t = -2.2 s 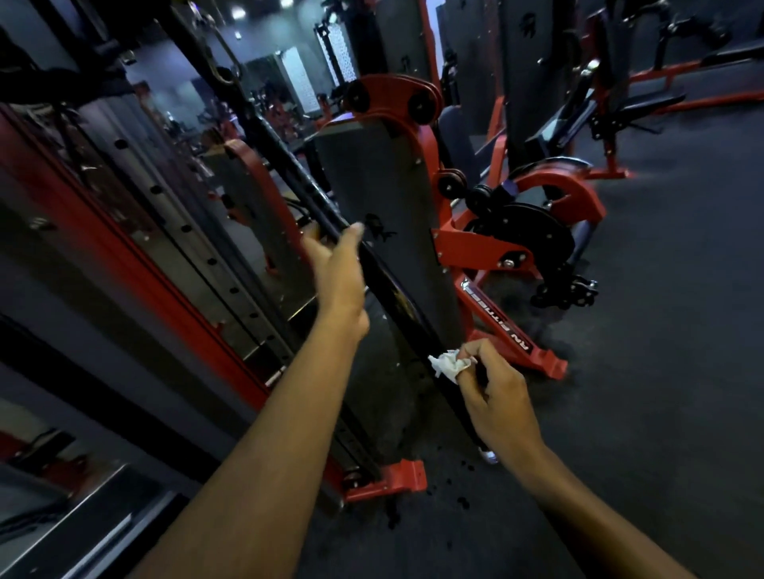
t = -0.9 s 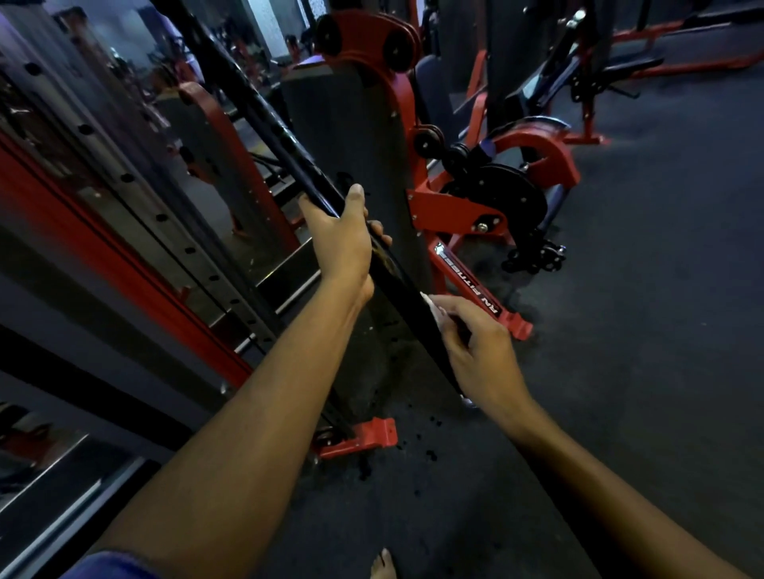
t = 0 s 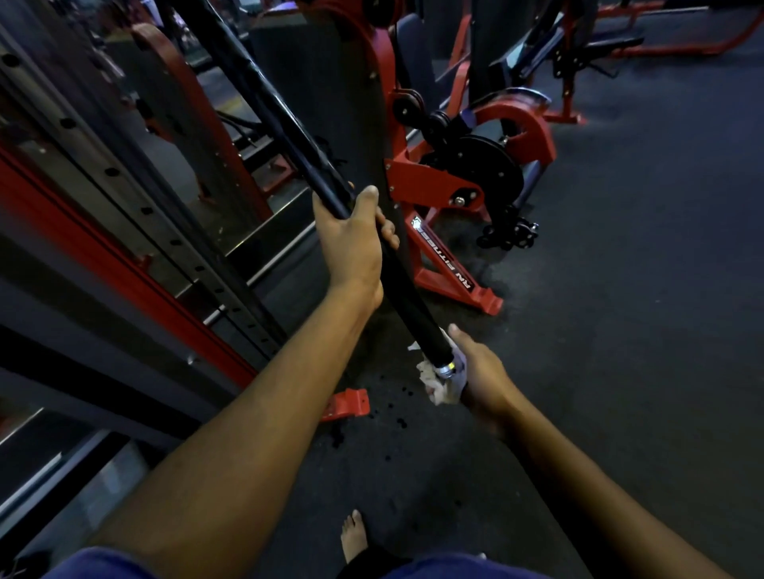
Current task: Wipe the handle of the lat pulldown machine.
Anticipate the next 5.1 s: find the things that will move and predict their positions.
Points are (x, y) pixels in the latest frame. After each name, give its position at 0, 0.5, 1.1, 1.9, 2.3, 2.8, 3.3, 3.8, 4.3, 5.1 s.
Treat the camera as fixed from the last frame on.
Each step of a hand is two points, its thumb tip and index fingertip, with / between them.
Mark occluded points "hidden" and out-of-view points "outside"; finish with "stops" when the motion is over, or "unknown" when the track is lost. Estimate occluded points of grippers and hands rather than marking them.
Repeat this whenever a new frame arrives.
black lat pulldown bar: (316, 170) (323, 173) (331, 172) (272, 41) (339, 22) (346, 14) outside outside outside outside
crumpled white wipe: (439, 380) (451, 361) (455, 363) (498, 268) (545, 188) (603, 178) (518, 8) (453, 89) (349, 18) outside
left hand: (374, 193)/(353, 187) (377, 191)/(355, 186) (385, 188)/(363, 182) (383, 173)/(381, 132) (451, 130)/(463, 107) (466, 122)/(502, 78) (406, 63)/(413, 35) (332, 46)/(323, 20) (332, 43)/(310, 21) (390, 11)/outside
right hand: (444, 330)/(417, 358) (462, 350)/(441, 344) (468, 331)/(448, 343) (471, 289)/(488, 253) (529, 232)/(558, 173) (606, 179)/(618, 154) (502, 90)/outside (466, 138)/(454, 86) (358, 58)/(340, 20) (493, 50)/(492, 32)

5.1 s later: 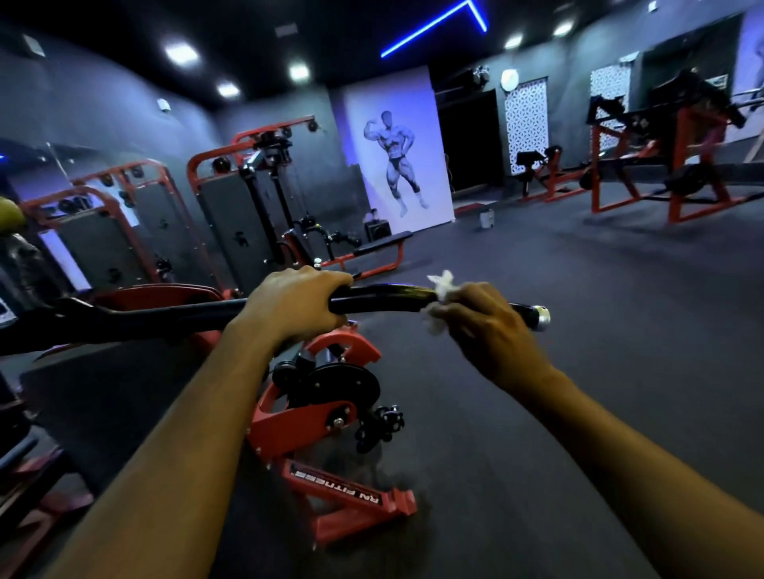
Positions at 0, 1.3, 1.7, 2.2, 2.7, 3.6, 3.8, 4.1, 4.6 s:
black lat pulldown bar: (215, 315) (269, 299) (288, 310) (333, 307) (355, 320) (349, 434) (358, 438) (319, 371) (241, 327)
crumpled white wipe: (441, 295) (454, 281) (534, 310) (506, 328) (547, 350) (553, 481) (508, 448) (470, 450) (338, 501)
left hand: (348, 317)/(348, 296) (399, 296)/(394, 272) (406, 307)/(393, 293) (448, 310)/(433, 295) (443, 334)/(430, 331) (419, 539)/(405, 449) (446, 559)/(411, 471) (468, 553)/(425, 544) outside
right hand: (447, 317)/(439, 310) (471, 290)/(456, 278) (543, 326)/(533, 312) (518, 330)/(507, 321) (550, 341)/(545, 352) (535, 454)/(536, 460) (492, 426)/(495, 428) (449, 425)/(449, 425) (330, 484)/(334, 478)

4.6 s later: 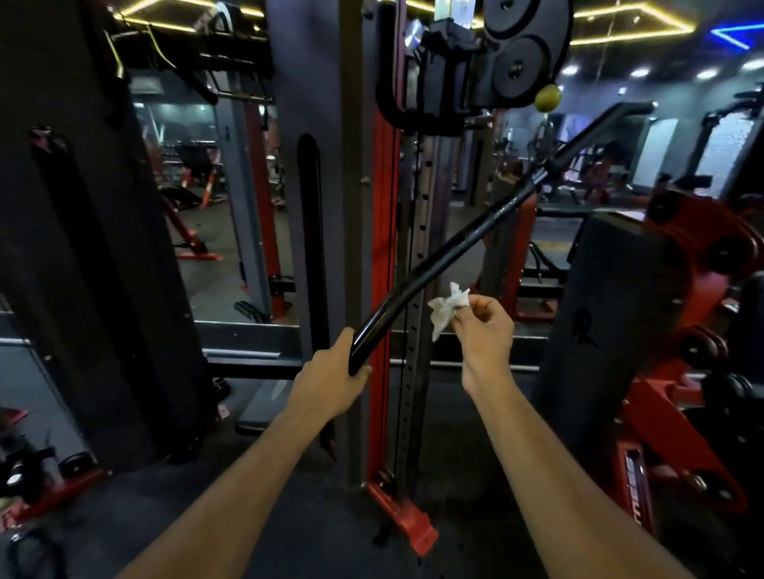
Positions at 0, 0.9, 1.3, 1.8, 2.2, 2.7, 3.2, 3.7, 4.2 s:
black lat pulldown bar: (507, 205) (435, 199) (414, 202) (413, 203) (416, 202) (437, 197) (440, 198) (469, 191) (521, 181)
crumpled white wipe: (448, 308) (345, 235) (290, 249) (295, 245) (227, 286) (306, 243) (248, 277) (322, 238) (382, 221)
left hand: (370, 365)/(356, 344) (187, 328)/(193, 308) (171, 324)/(161, 310) (172, 325)/(173, 310) (182, 317)/(184, 298) (217, 318)/(204, 296) (216, 320)/(201, 298) (258, 295)/(242, 267) (307, 288)/(293, 278)
right hand: (456, 303)/(457, 302) (348, 241)/(350, 240) (298, 260)/(296, 255) (309, 256)/(304, 250) (239, 297)/(232, 288) (321, 259)/(318, 242) (264, 295)/(251, 272) (335, 247)/(329, 237) (401, 239)/(394, 214)

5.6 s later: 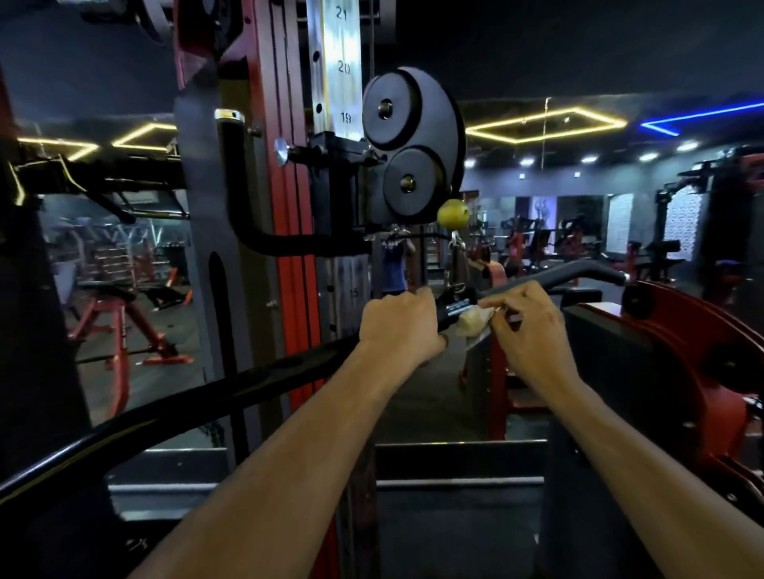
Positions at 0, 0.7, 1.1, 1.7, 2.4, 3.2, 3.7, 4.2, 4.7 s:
black lat pulldown bar: (448, 310) (443, 305) (423, 313) (346, 322) (285, 319) (315, 328) (338, 338) (365, 347) (365, 359)
crumpled white wipe: (475, 322) (471, 277) (471, 293) (396, 303) (358, 309) (336, 335) (328, 336) (340, 336) (353, 330)
left hand: (440, 330)/(422, 297) (425, 330)/(413, 322) (399, 335)/(390, 331) (321, 339)/(308, 330) (274, 335)/(251, 314) (320, 360)/(306, 309) (381, 384)/(380, 387) (395, 388)/(399, 394) (407, 402)/(391, 402)
right hand: (495, 313)/(485, 303) (480, 281)/(469, 290) (467, 295)/(483, 307) (399, 302)/(399, 314) (362, 311)/(366, 329) (345, 339)/(331, 337) (334, 341)/(318, 334) (345, 338)/(343, 334) (352, 332)/(355, 330)

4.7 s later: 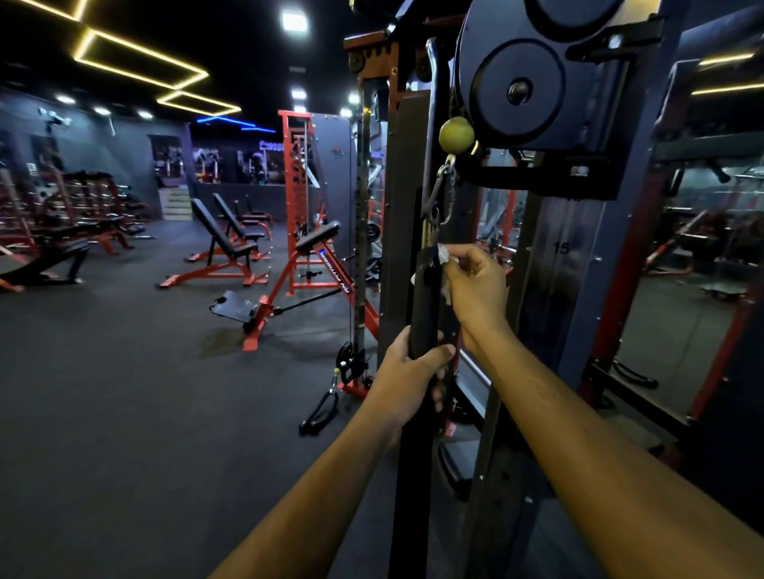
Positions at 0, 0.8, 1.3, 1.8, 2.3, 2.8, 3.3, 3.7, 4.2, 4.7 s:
black lat pulldown bar: (426, 281) (421, 310) (421, 311) (414, 342) (418, 350) (420, 319) (418, 341) (420, 321) (418, 363) (449, 314)
crumpled white wipe: (442, 255) (416, 277) (417, 281) (413, 289) (411, 332) (406, 360) (404, 322) (417, 251) (414, 293) (411, 343)
left hand: (450, 349)/(445, 341) (442, 371)/(435, 360) (453, 418)/(441, 400) (440, 419)/(426, 408) (445, 423)/(433, 410) (439, 429)/(431, 412) (441, 441)/(433, 424) (441, 436)/(432, 425) (423, 442)/(411, 422) (433, 467)/(423, 433)
right hand: (445, 259)/(440, 254) (432, 278)/(416, 266) (436, 279)/(416, 269) (447, 331)/(414, 322) (437, 337)/(417, 321) (430, 366)/(407, 346) (431, 333)/(410, 318) (414, 287)/(408, 288) (407, 345)/(406, 347) (422, 400)/(412, 390)

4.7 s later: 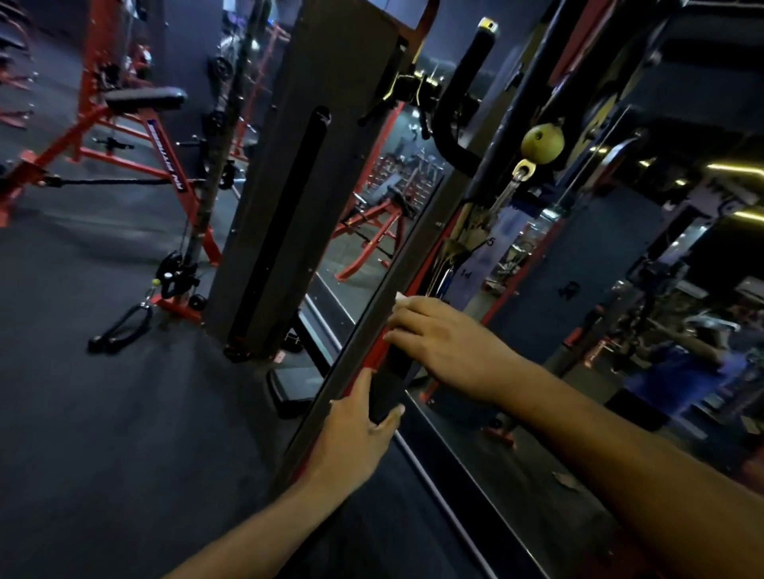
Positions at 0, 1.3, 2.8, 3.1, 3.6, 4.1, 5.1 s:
black lat pulldown bar: (436, 281) (449, 239) (424, 244) (423, 241) (431, 249) (462, 275) (462, 292)
crumpled white wipe: (401, 300) (447, 309) (458, 269) (484, 294) (521, 313) (513, 305) (523, 352)
left hand: (404, 404)/(386, 376) (393, 248)/(426, 204) (423, 207)/(442, 197) (425, 201)/(442, 201) (429, 216)/(439, 206) (450, 271)/(480, 246) (477, 277)/(464, 275)
right hand: (407, 351)/(393, 340) (425, 339)/(451, 301) (459, 281)/(449, 264) (485, 297)/(475, 287) (523, 309)/(523, 301) (517, 303)/(513, 297) (530, 359)/(519, 347)

